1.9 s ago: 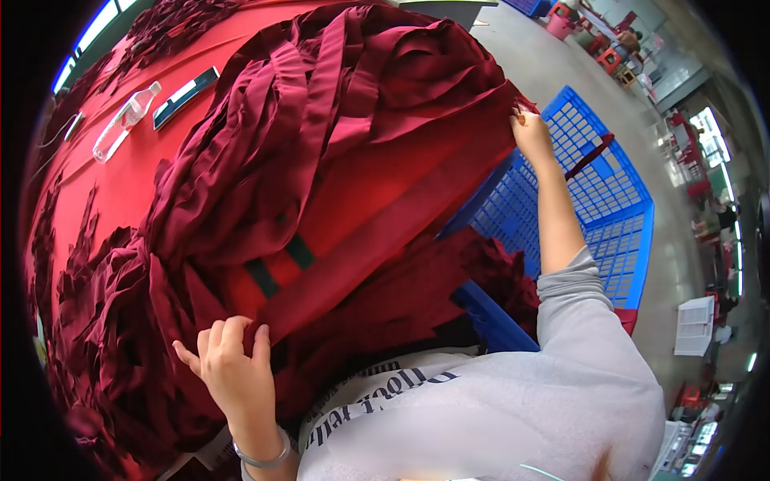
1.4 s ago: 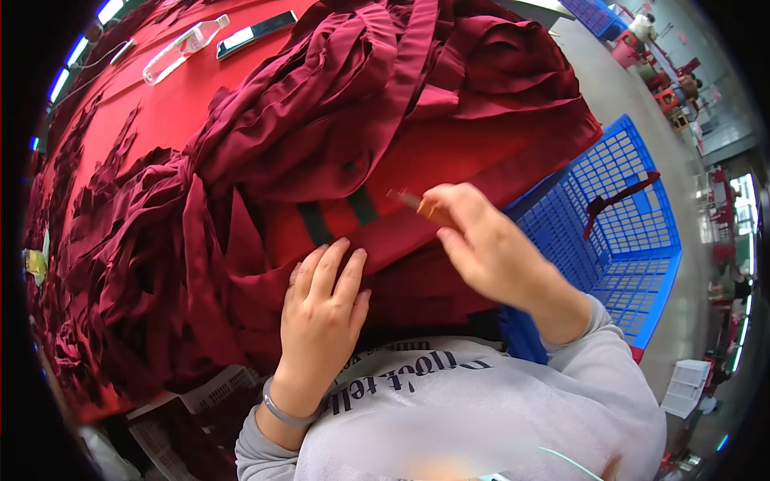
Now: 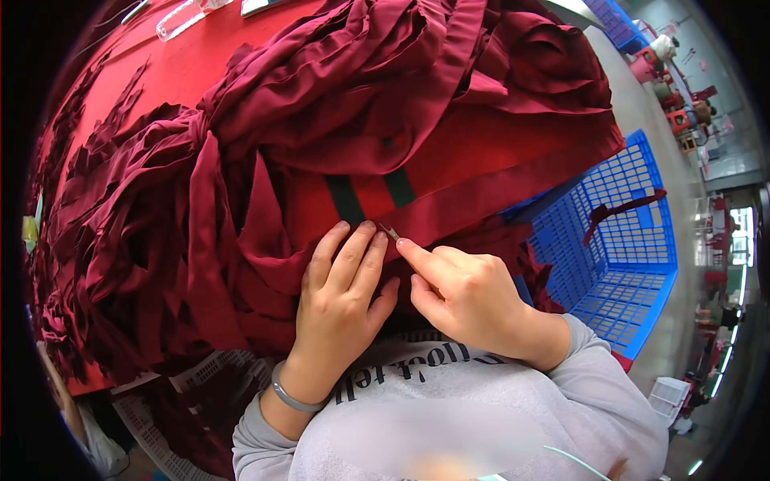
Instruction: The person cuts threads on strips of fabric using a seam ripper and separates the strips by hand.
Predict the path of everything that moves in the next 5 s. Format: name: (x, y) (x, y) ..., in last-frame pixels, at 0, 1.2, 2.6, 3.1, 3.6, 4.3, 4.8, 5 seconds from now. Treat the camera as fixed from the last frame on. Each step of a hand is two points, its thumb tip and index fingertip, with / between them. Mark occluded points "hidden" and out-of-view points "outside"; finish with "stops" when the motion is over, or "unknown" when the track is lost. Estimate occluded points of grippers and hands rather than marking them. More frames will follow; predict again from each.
seam ripper with orange handle: (396, 237) (410, 248) (402, 234) (402, 238) (409, 247) (419, 253) stops
right hand: (416, 282)/(404, 243) (417, 272)/(405, 232) (414, 267)/(404, 229) (420, 277)/(408, 240) (415, 263)/(402, 227) (433, 275)/(418, 238) stops

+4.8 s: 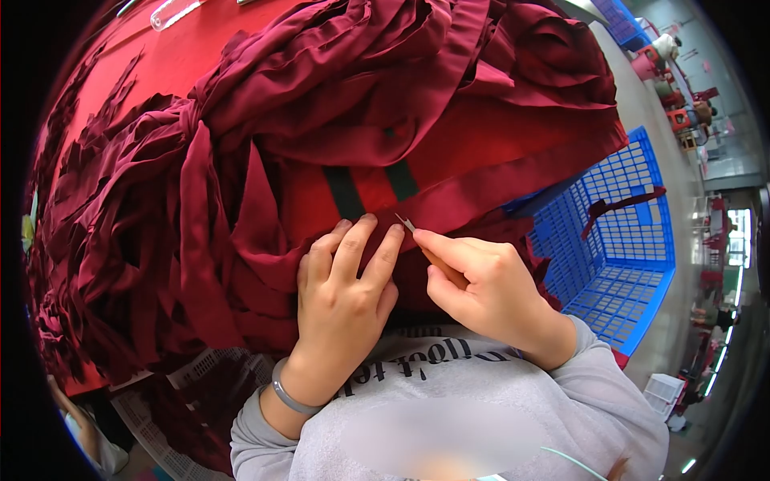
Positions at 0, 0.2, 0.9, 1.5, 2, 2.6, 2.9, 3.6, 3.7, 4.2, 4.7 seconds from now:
seam ripper with orange handle: (422, 248) (423, 247) (419, 241) (461, 223) (406, 215) (465, 277) (469, 299) (483, 280) (501, 242) (441, 107) (491, 287)
burgundy fabric strip: (433, 207) (439, 207) (437, 203) (431, 210) (398, 236) (416, 295) (412, 302) (426, 300) (435, 294) (364, 321) hidden
left hand: (377, 276)/(394, 230) (377, 275)/(397, 230) (378, 274)/(395, 229) (377, 275)/(397, 230) (380, 272)/(388, 234) (401, 303)/(395, 289) (399, 316)/(391, 310) (399, 323)/(390, 319) (387, 330)/(375, 330) (185, 331)/(172, 314) (392, 299)/(369, 279)
right hand: (435, 269)/(419, 232) (436, 270)/(420, 232) (415, 257)/(407, 223) (462, 243)/(448, 208) (420, 221)/(417, 207) (435, 288)/(433, 285) (431, 303)/(422, 293) (452, 252)/(457, 255) (469, 221)/(480, 234) (417, 113)/(438, 135) (523, 272)/(504, 150)

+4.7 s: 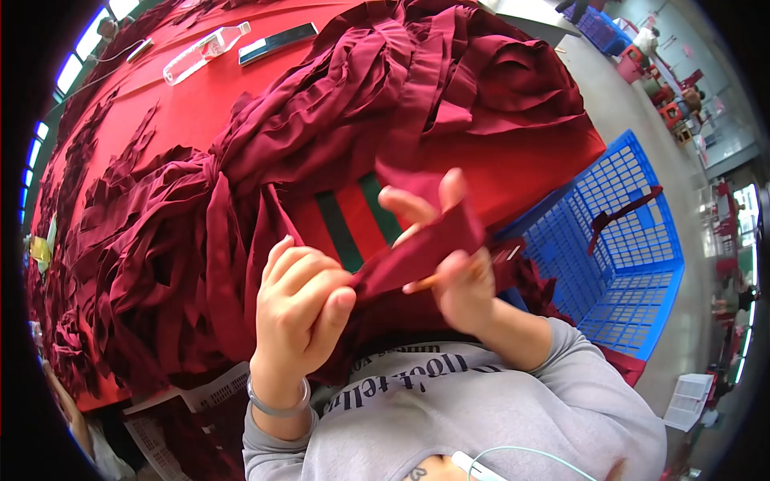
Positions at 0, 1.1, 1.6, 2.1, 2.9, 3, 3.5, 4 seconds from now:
seam ripper with orange handle: (436, 279) hidden hidden hidden (428, 232) (407, 250) (389, 244) (388, 248)
burgundy fabric strip: (421, 250) (480, 214) (455, 238) (450, 223) (405, 243) (423, 232) (415, 231) (415, 233)
left hand: (364, 295)/(349, 284) (306, 208)/(297, 159) (299, 275)/(271, 282) (306, 277)/(299, 253) (371, 291)/(375, 250) stops
right hand: (454, 262)/(438, 176) (717, 268)/(717, 253) (644, 155)/(640, 150) (614, 136)/(614, 136) (445, 258)/(430, 214) (423, 277)/(408, 237) (404, 284)/(397, 245) (406, 280)/(396, 248)

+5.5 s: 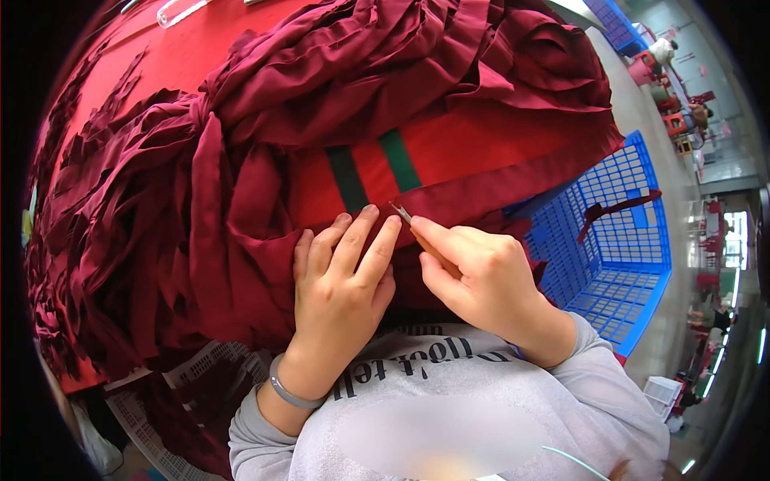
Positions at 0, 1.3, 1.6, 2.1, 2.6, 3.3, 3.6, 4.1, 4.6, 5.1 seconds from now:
seam ripper with orange handle: (422, 239) (439, 233) (417, 201) (465, 186) (396, 206) (448, 199) (436, 117) (438, 259) (633, 172) (643, 154)
burgundy fabric strip: (433, 202) (437, 200) (444, 196) (421, 213) (396, 232) (416, 267) (327, 301) hidden hidden hidden
burgundy fabric strip: hidden hidden hidden hidden hidden hidden hidden (435, 152) (509, 172) (467, 211)
left hand: (379, 269)/(388, 222) (376, 271)/(396, 227) (378, 274)/(399, 226) (376, 272)/(379, 231) (373, 270)/(374, 233) (395, 300)/(376, 288) (148, 324)/(148, 328) (237, 221)/(240, 178) (358, 252)/(335, 243) (292, 272)/(268, 286)
right hand: (425, 258)/(417, 220) (447, 251)/(432, 212) (439, 241)/(430, 204) (477, 186)/(473, 173) (408, 208)/(405, 198) (431, 219)/(427, 220) (438, 118)/(433, 102) (429, 236)/(406, 204) (674, 128)/(669, 95) (647, 129)/(651, 119)

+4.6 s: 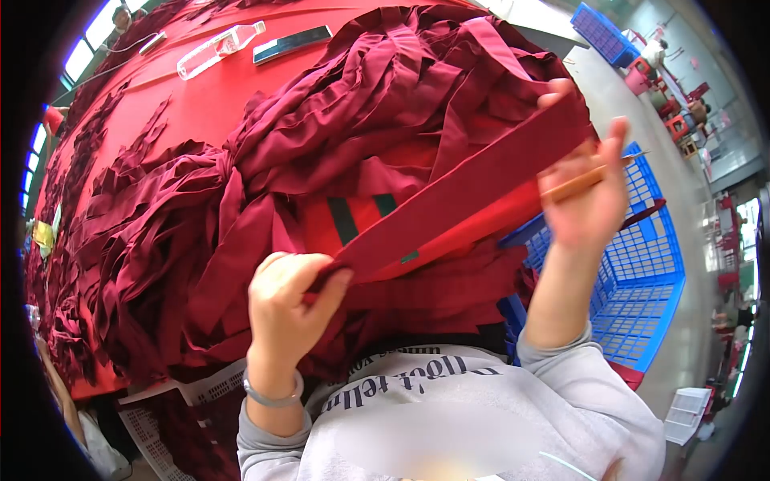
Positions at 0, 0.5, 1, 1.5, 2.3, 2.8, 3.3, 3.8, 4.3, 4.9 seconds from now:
seam ripper with orange handle: (580, 182) (626, 164) (614, 156) (598, 147) (396, 248) (387, 259) (388, 234) (390, 239) (391, 238) (395, 254)
burgundy fabric strip: (445, 202) (441, 239) (449, 232) (449, 232) (421, 239) stops
left hand: (346, 273)/(328, 266) (299, 291)/(279, 301) (289, 293)/(302, 277) (353, 301)/(361, 271) (376, 291)/(382, 254) (381, 298)/(370, 256) (375, 293)/(370, 257) (376, 297)/(380, 263) stops
right hand: (615, 129)/(605, 99) (626, 138)/(628, 127) (597, 140)/(595, 130) (578, 138)/(600, 136) (415, 281)/(404, 248) (411, 292)/(394, 267) (405, 271)/(392, 241) (408, 280)/(396, 247) (410, 279)/(397, 248) (416, 288)/(402, 258)

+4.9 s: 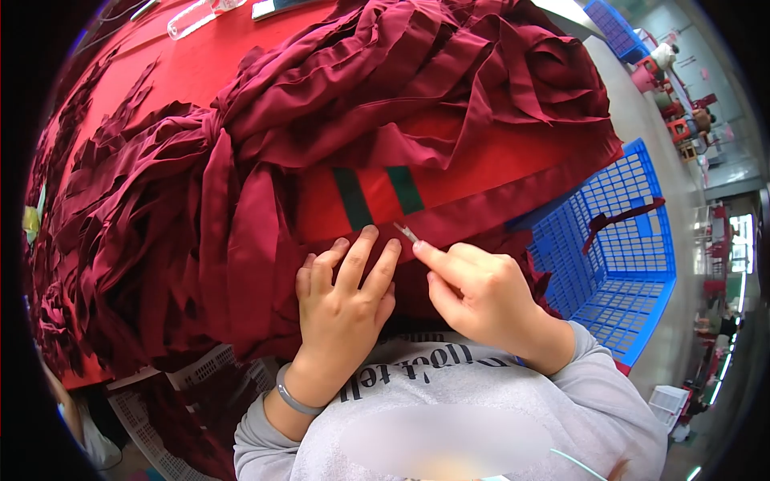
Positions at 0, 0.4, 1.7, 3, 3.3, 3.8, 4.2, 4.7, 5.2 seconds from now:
seam ripper with orange handle: (411, 237) (411, 229) (408, 240) (413, 246) (415, 251) (413, 244) (412, 238) (435, 207) (421, 256)
burgundy fabric strip: (439, 222) (439, 221) (440, 222) (433, 218) (434, 220) (425, 226) (440, 224) (420, 233) (398, 272)
left hand: (380, 286)/(392, 244) (377, 289)/(392, 246) (375, 287)/(392, 245) (374, 284)/(389, 240) (375, 286)/(390, 241) (376, 282)/(393, 240) (378, 290)/(403, 244) (379, 290)/(388, 242) (398, 278)/(388, 242)
right hand: (434, 277)/(420, 242) (431, 272)/(418, 238) (426, 287)/(414, 246) (415, 262)/(407, 232) (414, 266)/(404, 234) (450, 237)/(445, 204) (429, 275)/(417, 246) (444, 228)/(437, 199) (419, 256)/(420, 254)

